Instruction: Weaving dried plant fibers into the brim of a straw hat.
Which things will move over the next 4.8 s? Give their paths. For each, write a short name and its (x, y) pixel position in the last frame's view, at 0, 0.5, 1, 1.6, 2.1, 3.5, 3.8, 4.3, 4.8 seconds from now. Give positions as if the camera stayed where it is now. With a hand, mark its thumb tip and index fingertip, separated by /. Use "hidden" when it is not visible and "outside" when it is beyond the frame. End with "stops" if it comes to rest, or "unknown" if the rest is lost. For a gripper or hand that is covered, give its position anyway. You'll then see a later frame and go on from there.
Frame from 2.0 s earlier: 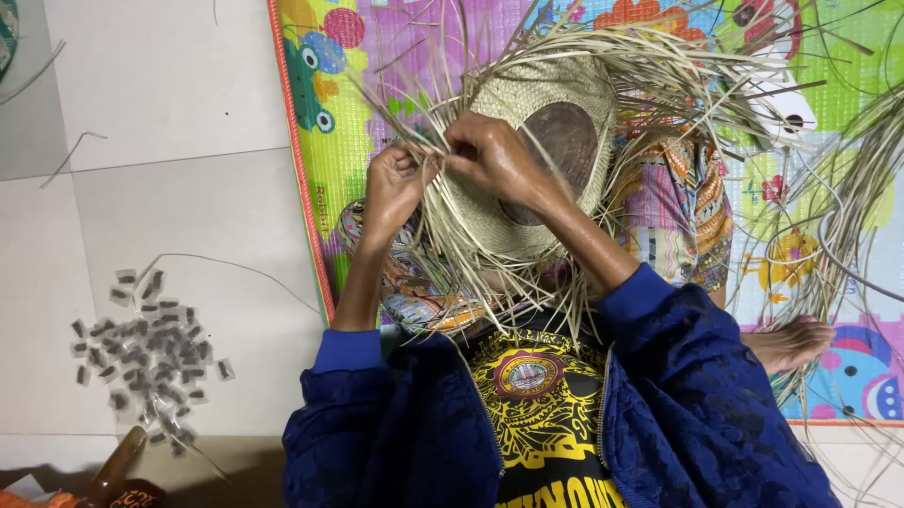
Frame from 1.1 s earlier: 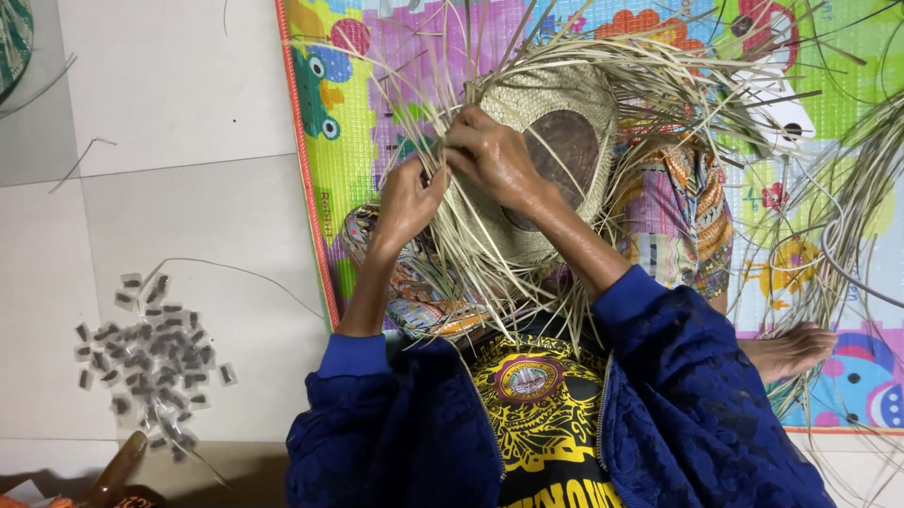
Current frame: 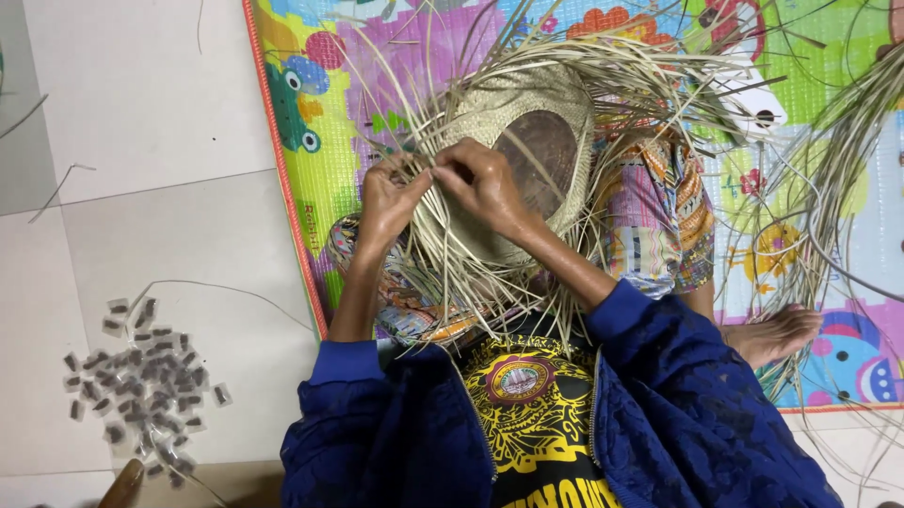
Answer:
left hand: (426, 167)/(424, 159) (415, 164)/(417, 174) (426, 174)/(421, 180) (434, 175)/(429, 169) (419, 182)/(421, 172) (406, 175)/(403, 168) stops
right hand: (435, 173)/(436, 163) (486, 292)/(478, 292) (448, 190)/(438, 168) (444, 183)/(444, 171) (363, 256)/(350, 239) (421, 170)/(421, 167) (421, 168)/(421, 165) (459, 181)/(448, 161) (435, 177)/(430, 176)

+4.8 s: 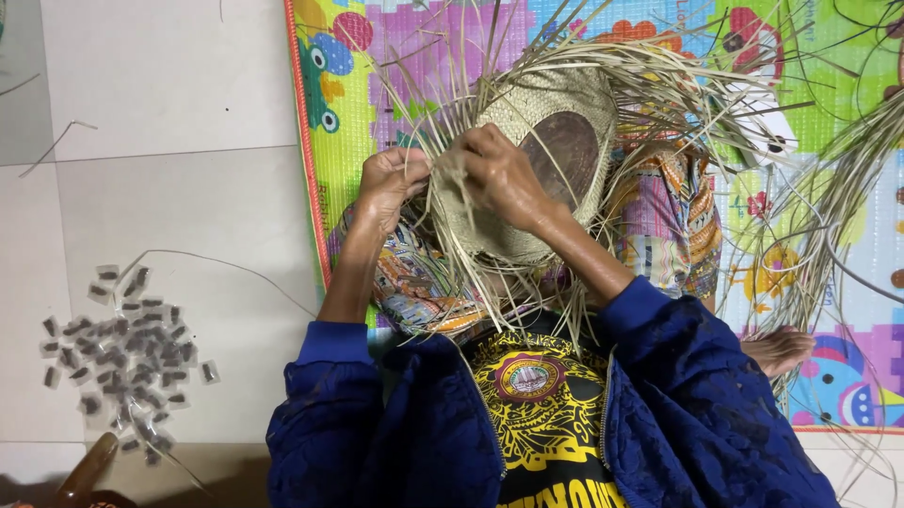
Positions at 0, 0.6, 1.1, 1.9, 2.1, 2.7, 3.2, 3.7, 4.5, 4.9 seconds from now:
left hand: (431, 166)/(423, 158) (431, 171)/(423, 159) (436, 166)/(433, 156) (431, 159)/(432, 159) (431, 166)/(436, 169) (435, 164)/(430, 151) (436, 166)/(433, 167) (434, 153)/(431, 150) (437, 153)/(441, 149) (436, 160)/(429, 146)
right hand: (456, 171)/(451, 170) (439, 168)/(447, 160) (438, 191)/(449, 183) (455, 174)/(454, 181) (449, 153)/(449, 158) (438, 153)/(450, 151) (433, 127)/(437, 131) (453, 166)/(448, 162) (449, 167)/(457, 160) (451, 140)/(452, 134)

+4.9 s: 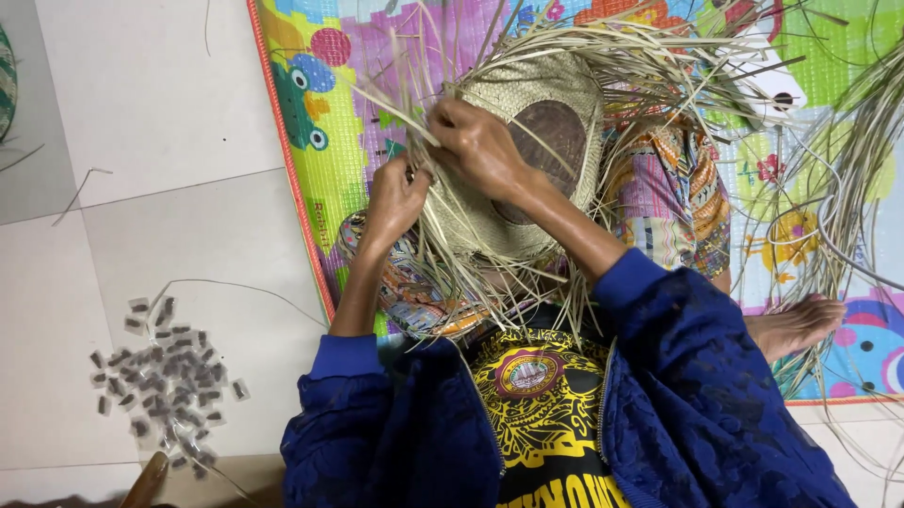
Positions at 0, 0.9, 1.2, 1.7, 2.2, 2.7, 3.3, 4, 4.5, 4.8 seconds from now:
left hand: (423, 168)/(417, 155) (424, 167)/(423, 156) (429, 165)/(430, 157) (436, 164)/(428, 158) (439, 165)/(432, 174) (437, 164)/(431, 161) (448, 158)/(435, 158) (441, 165)/(438, 171) (378, 143)/(395, 137) (434, 171)/(432, 188)
right hand: (433, 147)/(433, 141) (446, 172)/(444, 169) (429, 118)/(425, 101) (452, 152)/(447, 143) (457, 157)/(451, 149) (454, 165)/(445, 155) (447, 153)/(445, 143) (431, 269)/(438, 260) (546, 327)/(528, 319) (543, 217)/(540, 207)

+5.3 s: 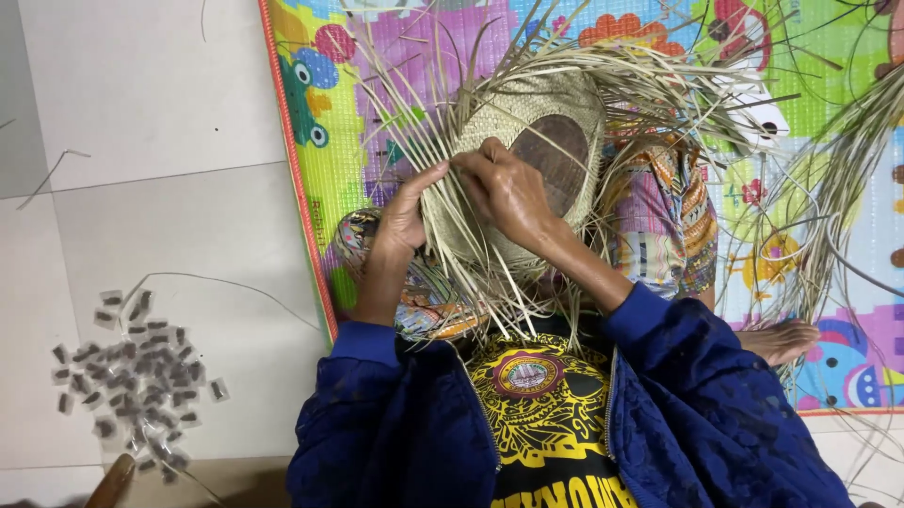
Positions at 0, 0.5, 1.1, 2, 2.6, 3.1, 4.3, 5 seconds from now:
left hand: (436, 167)/(444, 167) (446, 168)/(441, 158) (435, 153)/(436, 153) (408, 170)/(413, 164) (397, 173)/(397, 165) (419, 163)/(418, 162) (426, 171)/(424, 160) (423, 173)/(418, 162)
right hand: (464, 177)/(456, 163) (460, 172)/(451, 158) (353, 293)/(344, 283) (428, 164)/(428, 164) (431, 164)/(431, 160) (429, 160)/(429, 156) (423, 176)/(428, 166) (407, 137)/(417, 130)

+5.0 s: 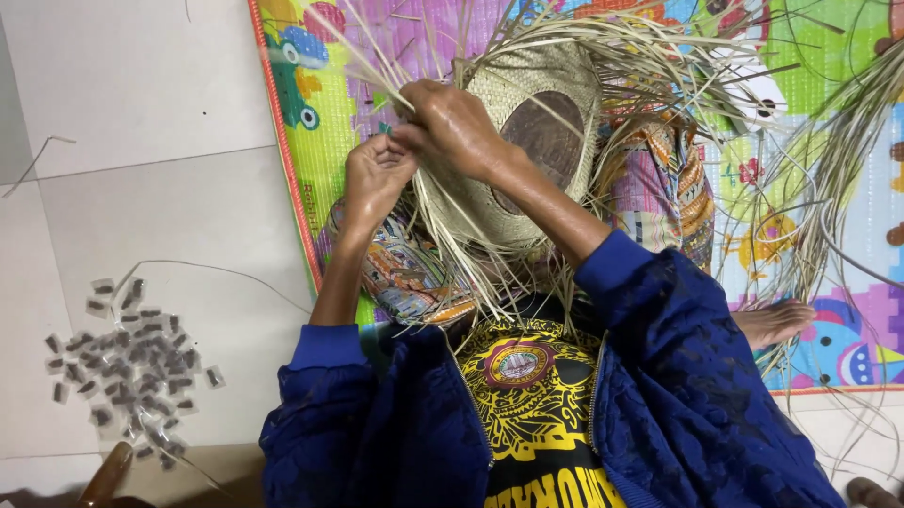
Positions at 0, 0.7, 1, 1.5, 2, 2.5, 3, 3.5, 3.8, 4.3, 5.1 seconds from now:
left hand: (417, 163)/(412, 152) (413, 152)/(416, 152) (420, 148)/(415, 146) (417, 149)/(421, 155) (425, 145)/(422, 150) (433, 149)/(433, 159) (433, 140)/(435, 143) (428, 146)/(424, 159) (422, 141)/(422, 139) (433, 144)/(436, 146) (430, 149)/(429, 140)
right hand: (401, 127)/(411, 119) (424, 132)/(417, 134) (419, 143)/(430, 132) (422, 137)/(424, 136) (438, 160)/(441, 149) (428, 127)/(421, 120) (449, 173)/(448, 162) (423, 120)/(433, 120) (429, 143)/(435, 131) (440, 127)/(435, 124) (443, 140)/(450, 125)

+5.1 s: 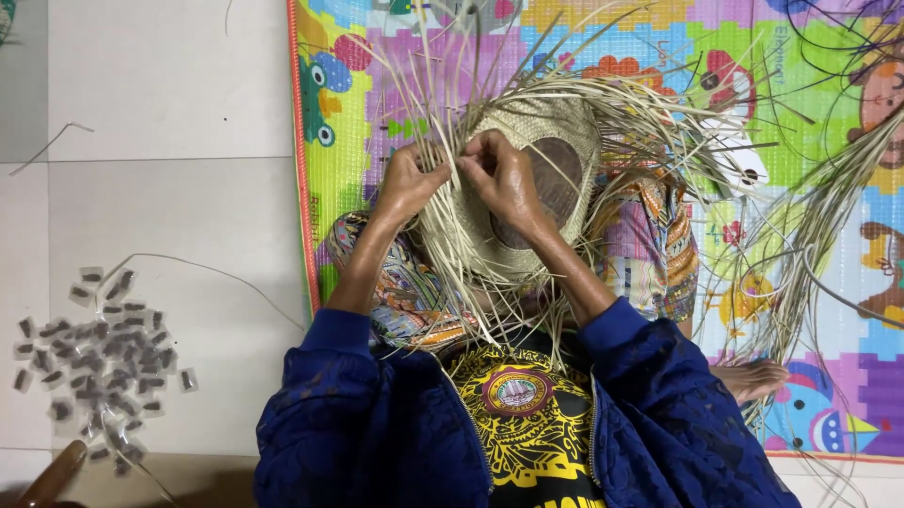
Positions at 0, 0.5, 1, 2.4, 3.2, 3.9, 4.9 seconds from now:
partly woven straw hat: (517, 188) (522, 184) (501, 197) (493, 190) (507, 201) (498, 202) (491, 206)
left hand: (446, 170)/(446, 162) (451, 168)/(442, 157) (393, 120)/(402, 113) (393, 230)/(389, 191) (343, 138)/(389, 138) (349, 185)/(392, 181) (265, 181)/(272, 204)
right hand: (460, 164)/(467, 151) (439, 195)/(436, 193) (489, 342)/(465, 346) (453, 329)/(455, 307) (762, 393)/(760, 411) (733, 395)/(729, 411) (737, 384)/(765, 382)

